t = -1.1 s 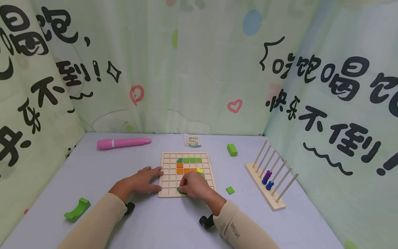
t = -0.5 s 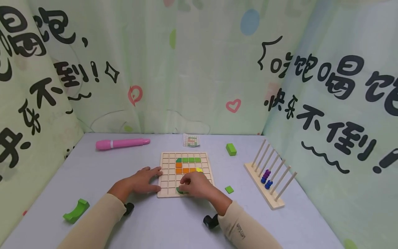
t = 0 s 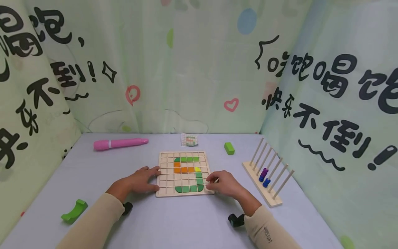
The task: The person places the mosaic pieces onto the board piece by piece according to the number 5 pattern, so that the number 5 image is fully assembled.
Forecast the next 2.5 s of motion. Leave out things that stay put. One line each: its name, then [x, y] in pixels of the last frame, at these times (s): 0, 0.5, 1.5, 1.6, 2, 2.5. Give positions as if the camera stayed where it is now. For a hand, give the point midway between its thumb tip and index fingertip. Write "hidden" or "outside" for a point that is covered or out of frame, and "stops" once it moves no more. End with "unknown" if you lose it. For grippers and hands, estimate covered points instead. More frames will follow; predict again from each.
light green square mosaic tile: [227, 187] [227, 187] [208, 178] [203, 178] [185, 181] [178, 182]
right hand: [212, 183] [231, 187] [214, 178] [209, 178] [192, 179] [184, 179]

